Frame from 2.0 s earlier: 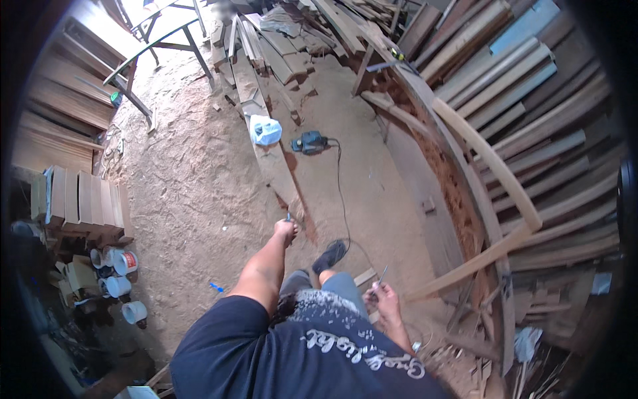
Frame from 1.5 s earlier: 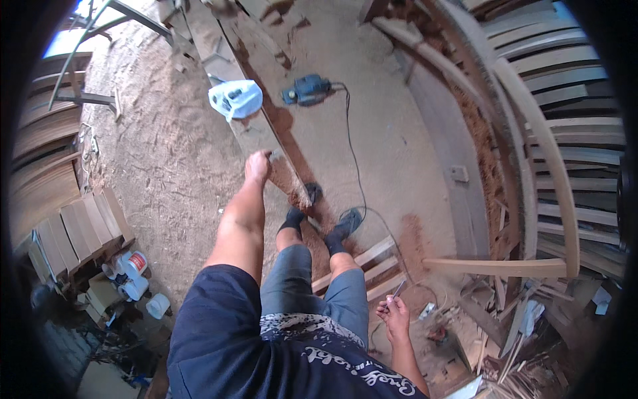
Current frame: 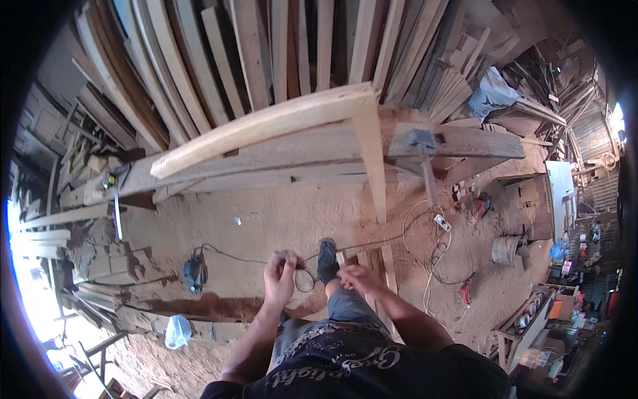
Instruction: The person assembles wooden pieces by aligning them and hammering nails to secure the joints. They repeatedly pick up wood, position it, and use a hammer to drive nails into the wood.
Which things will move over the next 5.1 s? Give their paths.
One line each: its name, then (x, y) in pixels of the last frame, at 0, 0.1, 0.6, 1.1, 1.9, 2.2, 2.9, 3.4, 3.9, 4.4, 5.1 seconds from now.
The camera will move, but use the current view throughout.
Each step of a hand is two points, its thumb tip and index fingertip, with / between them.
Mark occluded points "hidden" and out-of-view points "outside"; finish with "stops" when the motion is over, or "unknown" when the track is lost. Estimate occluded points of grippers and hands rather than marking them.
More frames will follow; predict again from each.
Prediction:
hatchet with wooden handle: (425, 158) (425, 158) (429, 153) (422, 147) (400, 0) (347, 7) (355, 5) (478, 73) (477, 36) outside (369, 14)
long metal bolt: (283, 256) (297, 211) (343, 59) (344, 60) (352, 57) (352, 62) (373, 75) stops
angled pale wooden frame: (324, 108) (324, 108) (324, 108) (324, 108) (324, 108) (324, 108) (346, 108) (359, 120) (372, 126) (366, 122) (372, 127)
left hand: (294, 268)/(295, 267) (303, 217)/(303, 214) (348, 69)/(347, 71) (349, 80)/(347, 80) (356, 78)/(353, 78) (356, 79)/(354, 78) (364, 103)/(351, 73) (367, 127)/(368, 99) (376, 131)/(375, 110) (365, 128)/(366, 103) (369, 133)/(364, 113)
right hand: (338, 278)/(338, 282) (387, 245)/(385, 250) (426, 182)/(428, 184) (414, 167)/(412, 173) (414, 35)/(410, 38) (377, 16)/(376, 9) (377, 29)/(377, 18) (463, 113)/(454, 114) (474, 96)/(474, 90) (399, 16)/outside (405, 46)/(404, 38)

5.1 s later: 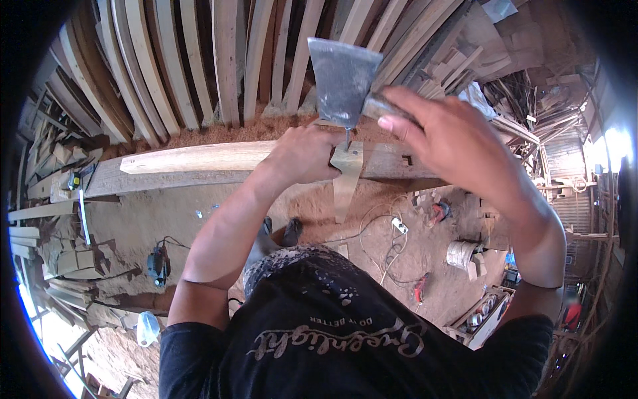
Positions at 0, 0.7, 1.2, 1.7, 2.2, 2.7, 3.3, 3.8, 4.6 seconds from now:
hatchet with wooden handle: (359, 92) outside (514, 11) (526, 36) (541, 79) (506, 119) (372, 120) (376, 142) (383, 144)
angled pale wooden frame: (337, 157) (337, 155) (334, 154) (336, 153) (339, 156) (338, 155) (343, 154) (328, 153) (319, 155)
left hand: (333, 173)/(330, 149) (333, 173)/(328, 149) (332, 171)/(324, 152) (331, 170)/(323, 151) (333, 171)/(326, 152) (335, 170)/(328, 150) (335, 170)/(329, 147) (328, 170)/(325, 142) (319, 172)/(325, 134)
right hand: (391, 119)/(392, 97) (446, 39)/(441, 17) (461, 39)/(447, 30) (480, 26)/(466, 31) (507, 61)/(485, 52) (466, 70)/(465, 61) (396, 131)/(420, 125) (361, 175)/(365, 164) (372, 185)/(373, 168)

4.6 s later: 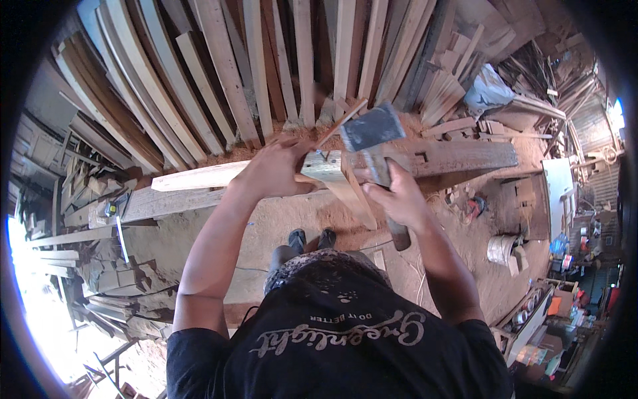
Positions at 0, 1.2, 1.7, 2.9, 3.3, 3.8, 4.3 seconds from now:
hatchet with wooden handle: (375, 145) (346, 27) (318, 112) (593, 268) (602, 284) hidden (603, 299)
angled pale wooden frame: (311, 166) (308, 172) (319, 164) (462, 180) (470, 186) stops
left hand: (315, 181)/(315, 145) (313, 192)/(301, 163) (314, 181)/(306, 157) (446, 187)/(445, 163) (452, 192)/(455, 170) (452, 188)/(454, 173) (455, 182)/(455, 166)
right hand: (368, 187)/(369, 170) (384, 84)/(397, 62) (343, 144)/(375, 129) unknown

